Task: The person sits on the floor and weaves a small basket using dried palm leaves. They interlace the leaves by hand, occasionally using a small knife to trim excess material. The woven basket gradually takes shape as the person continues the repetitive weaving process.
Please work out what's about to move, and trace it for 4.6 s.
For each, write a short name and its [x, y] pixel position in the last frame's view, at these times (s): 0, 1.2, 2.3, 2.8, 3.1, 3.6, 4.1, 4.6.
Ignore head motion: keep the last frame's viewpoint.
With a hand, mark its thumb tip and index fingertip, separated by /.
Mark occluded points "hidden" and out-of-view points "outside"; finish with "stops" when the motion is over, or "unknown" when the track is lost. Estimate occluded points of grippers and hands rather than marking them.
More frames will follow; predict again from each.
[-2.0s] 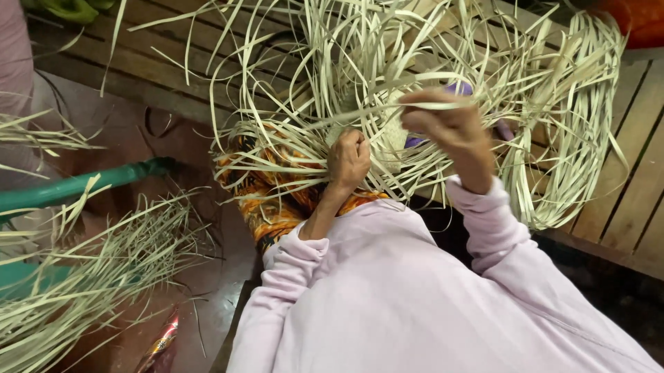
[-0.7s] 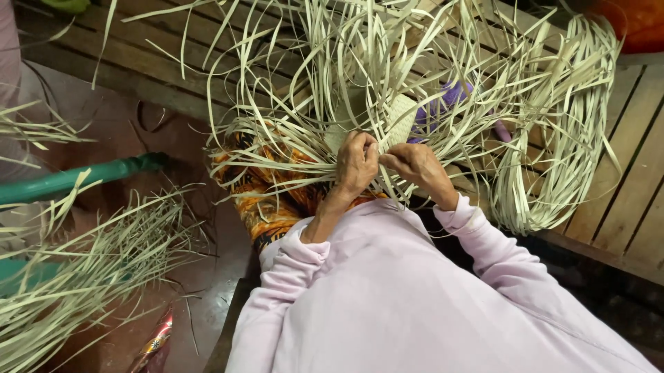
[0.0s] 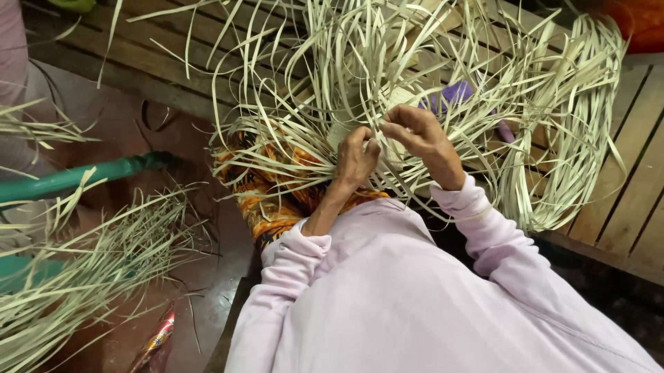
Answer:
left hand: [376, 145]/[376, 143] [380, 137]/[380, 142] [379, 136]/[385, 135] [379, 135]/[383, 137] [382, 137]/[386, 138] stops
right hand: [375, 128]/[376, 125] [384, 151]/[385, 153] [386, 134]/[390, 125] [397, 145]/[402, 151] [393, 139]/[390, 144] [387, 124]/[384, 120] [397, 138]/[405, 136] [388, 146]/[385, 138]

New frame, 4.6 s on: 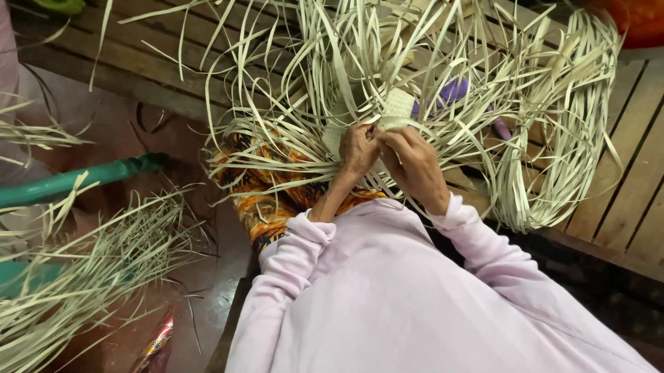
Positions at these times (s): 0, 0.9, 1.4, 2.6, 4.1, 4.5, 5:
left hand: [381, 135]/[380, 142] [379, 133]/[383, 138] [380, 135]/[388, 136] [387, 134]/[386, 142] [371, 135]/[369, 141] [361, 167]/[359, 168] [411, 112]/[423, 103]
right hand: [384, 148]/[380, 141] [376, 144]/[379, 141] [377, 129]/[385, 128] [354, 180]/[353, 172] [509, 137]/[503, 129] [490, 131]/[503, 125] [511, 137]/[513, 138]

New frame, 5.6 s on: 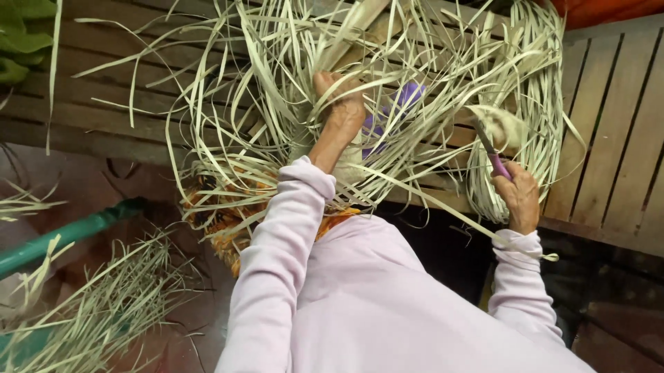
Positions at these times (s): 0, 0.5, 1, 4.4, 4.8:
partly woven palm leaf basket: [334, 143] [335, 147] [329, 152] [325, 162] [326, 161]
small knife with purple handle: [493, 155] [428, 152] [409, 150] [352, 110] [359, 106]
left hand: [349, 83]/[324, 70] [358, 94]/[351, 79] [340, 114]/[337, 111] [323, 101]/[324, 103] [328, 102]/[329, 102]
right hand: [496, 176]/[494, 172] [430, 174]/[427, 166] [408, 166]/[414, 158] [347, 108]/[367, 113] [358, 110]/[377, 115]

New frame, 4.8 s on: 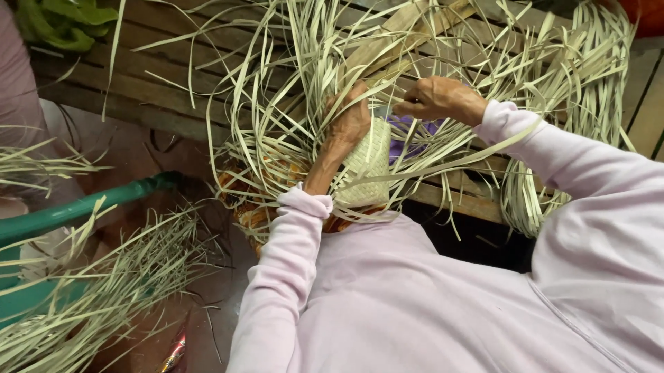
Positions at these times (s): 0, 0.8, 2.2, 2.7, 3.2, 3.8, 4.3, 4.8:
partly woven palm leaf basket: [358, 159] [368, 155] [358, 141] [361, 140] [363, 140] [367, 139] stops
small knife with purple handle: [398, 107] [446, 166] [531, 144] [522, 151] [523, 146] [508, 173] [484, 208] [489, 209]
left hand: [367, 99]/[368, 100] [397, 104]/[392, 117] [356, 148]/[357, 148] [354, 155]/[349, 169] [353, 158]/[352, 169] stops
right hand: [397, 110]/[416, 117] [433, 179]/[434, 184] [526, 159]/[536, 155] [491, 142]/[496, 136] [518, 162]/[526, 164] [500, 189]/[505, 186] [488, 221]/[493, 213] [487, 216]/[492, 212]

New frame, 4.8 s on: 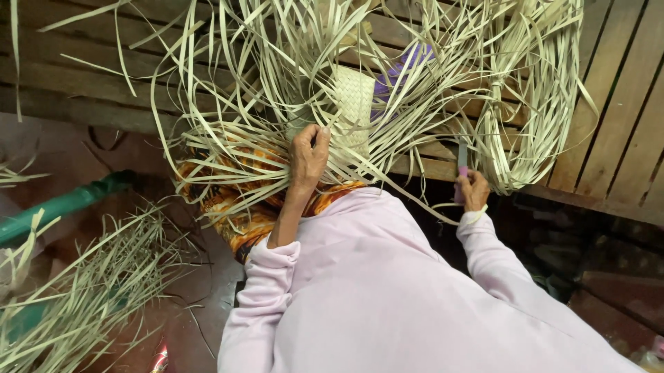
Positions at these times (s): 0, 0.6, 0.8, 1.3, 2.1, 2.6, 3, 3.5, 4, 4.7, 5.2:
partly woven palm leaf basket: [336, 107] [332, 111] [334, 112] [331, 111] stops
small knife with purple handle: [462, 168] [461, 112] [453, 126] stops
left hand: [323, 128]/[326, 142] [323, 137]/[322, 141] [325, 139]/[322, 142] [318, 137]/[321, 140] [323, 131]/[325, 136] [328, 130]/[330, 133] [323, 130]/[325, 135] [330, 127]/[328, 136] [334, 129]/[332, 130] [337, 127]/[334, 130] [331, 121]/[336, 123]
right hand: [459, 176]/[463, 171] [455, 123]/[463, 119] [429, 125]/[429, 124] [319, 134]/[315, 125] [344, 146]/[345, 145] [326, 122]/[328, 128] [318, 117]/[317, 106] [343, 138]/[347, 135] [339, 141]/[347, 146] [332, 120]/[334, 109] [349, 121]/[352, 119]

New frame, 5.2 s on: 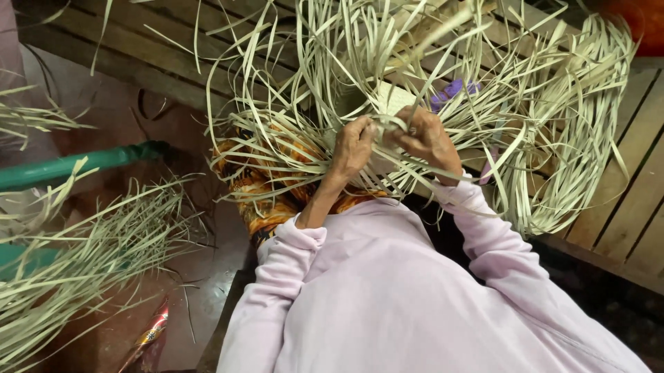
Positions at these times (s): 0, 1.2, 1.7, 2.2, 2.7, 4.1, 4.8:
left hand: [375, 130]/[378, 133] [377, 130]/[376, 135] [378, 123]/[378, 135] [373, 109]/[371, 118] [374, 115]/[371, 119] [314, 146]/[317, 161] [323, 59]/[286, 40]
right hand: [391, 132]/[394, 132] [385, 122]/[387, 113] [387, 132]/[391, 128] [424, 174]/[412, 163] [367, 140]/[372, 115] [373, 145]/[396, 108] [375, 151]/[389, 118]

